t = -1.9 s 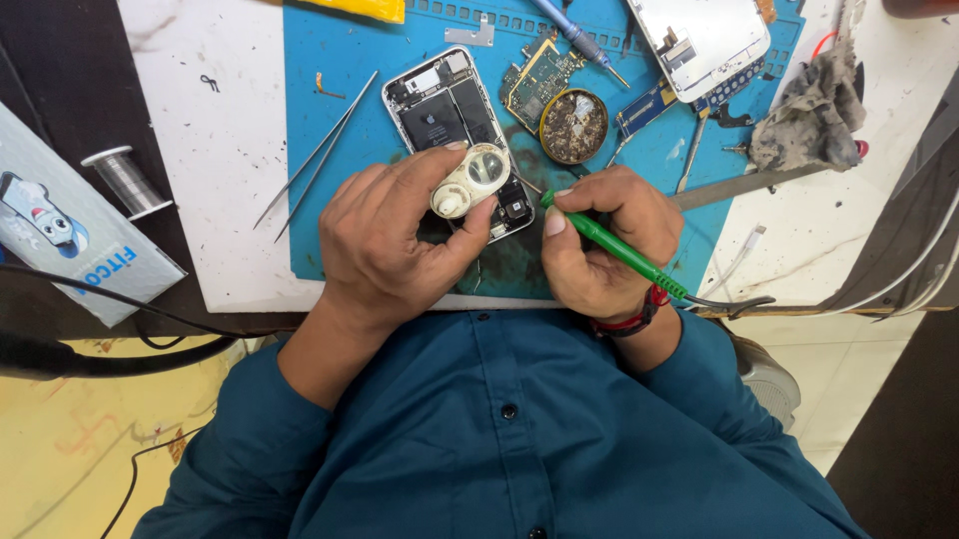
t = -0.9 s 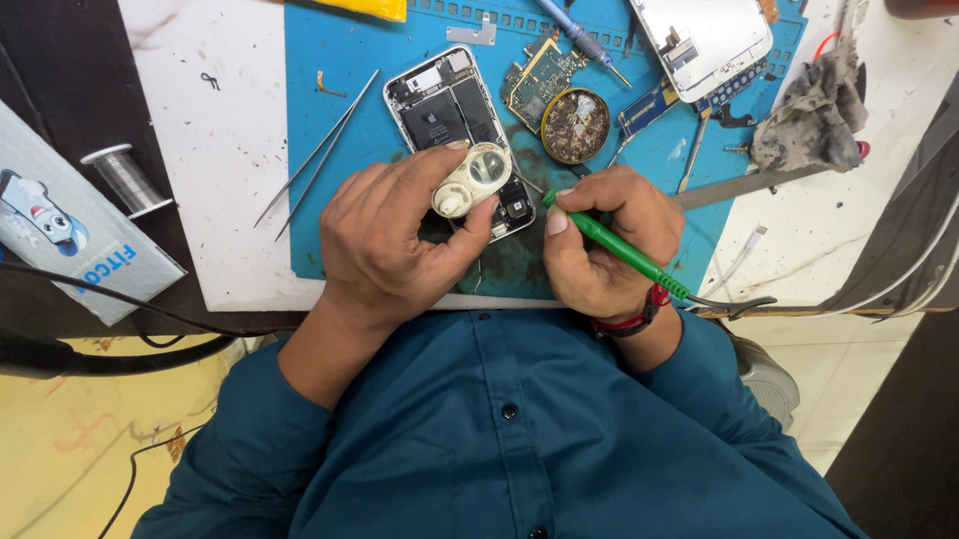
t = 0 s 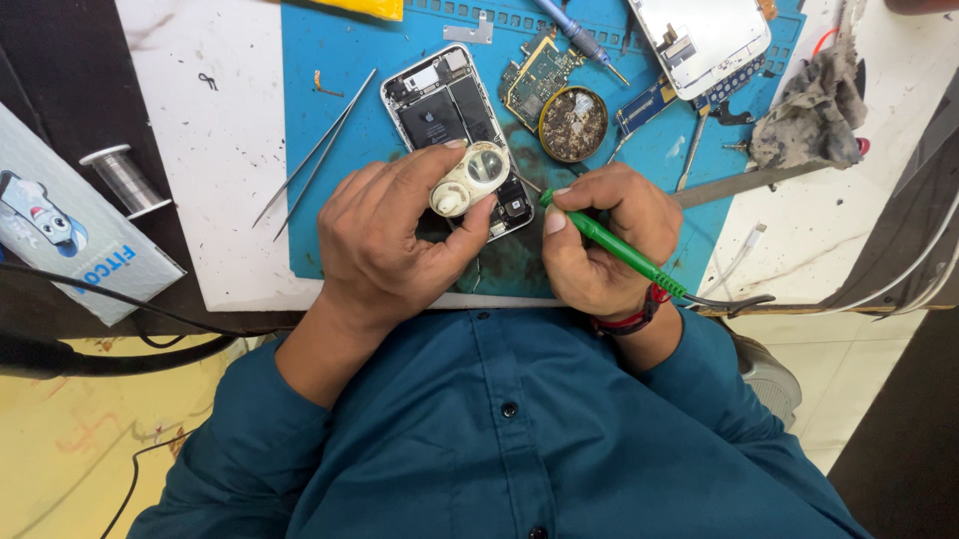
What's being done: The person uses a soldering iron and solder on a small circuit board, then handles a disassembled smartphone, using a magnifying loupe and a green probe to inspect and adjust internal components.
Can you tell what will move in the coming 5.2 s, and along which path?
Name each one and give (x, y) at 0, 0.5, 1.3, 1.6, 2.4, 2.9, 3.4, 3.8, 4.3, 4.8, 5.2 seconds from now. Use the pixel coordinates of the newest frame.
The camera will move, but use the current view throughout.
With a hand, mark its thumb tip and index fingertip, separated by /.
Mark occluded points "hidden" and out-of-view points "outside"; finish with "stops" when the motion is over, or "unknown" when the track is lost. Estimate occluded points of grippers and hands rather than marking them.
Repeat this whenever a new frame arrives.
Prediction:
green-handled soldering iron: (605, 238) (605, 238) (607, 238) (606, 238) (607, 238) (608, 236) (611, 234) (612, 231) (613, 230) (616, 229) (632, 227)
right hand: (558, 207)/(572, 196) (559, 208)/(574, 197) (560, 207)/(575, 196) (560, 208)/(575, 195) (560, 206)/(573, 196) (559, 206)/(574, 195) (564, 195)/(576, 193) (567, 191)/(579, 195) (569, 187)/(582, 196) (573, 179)/(587, 198) (603, 185)/(612, 187)

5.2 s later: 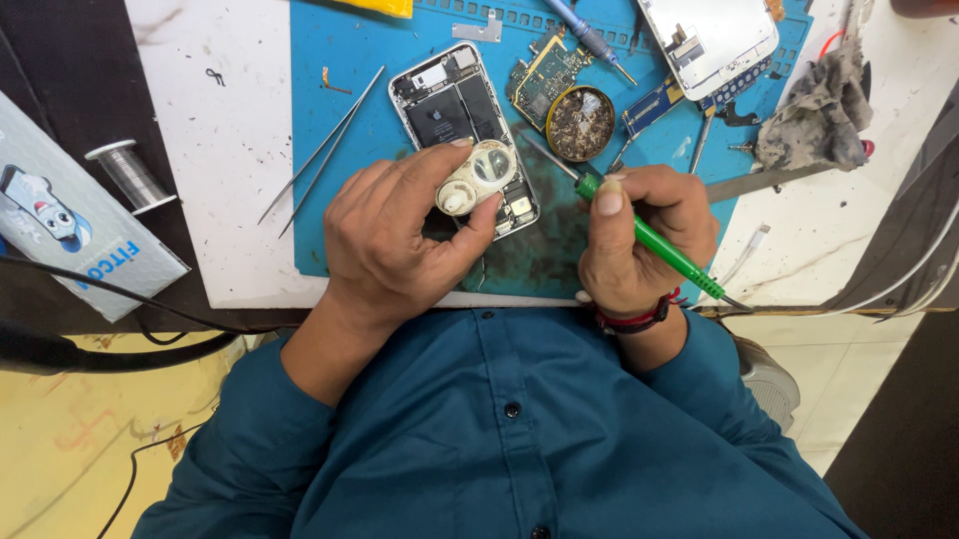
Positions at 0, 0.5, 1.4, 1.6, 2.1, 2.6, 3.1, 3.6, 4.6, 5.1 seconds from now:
green-handled soldering iron: (637, 228) (624, 243) (614, 240) (614, 241) (614, 240) (612, 240) (613, 240) (614, 240) (672, 241) (648, 229)
right hand: (608, 185)/(618, 187) (584, 198)/(599, 197) (565, 198)/(585, 197) (567, 197)/(584, 199) (565, 198)/(583, 199) (565, 197)/(583, 199) (566, 197)/(584, 199) (568, 196)/(586, 198) (645, 197)/(667, 192) (617, 177)/(636, 180)

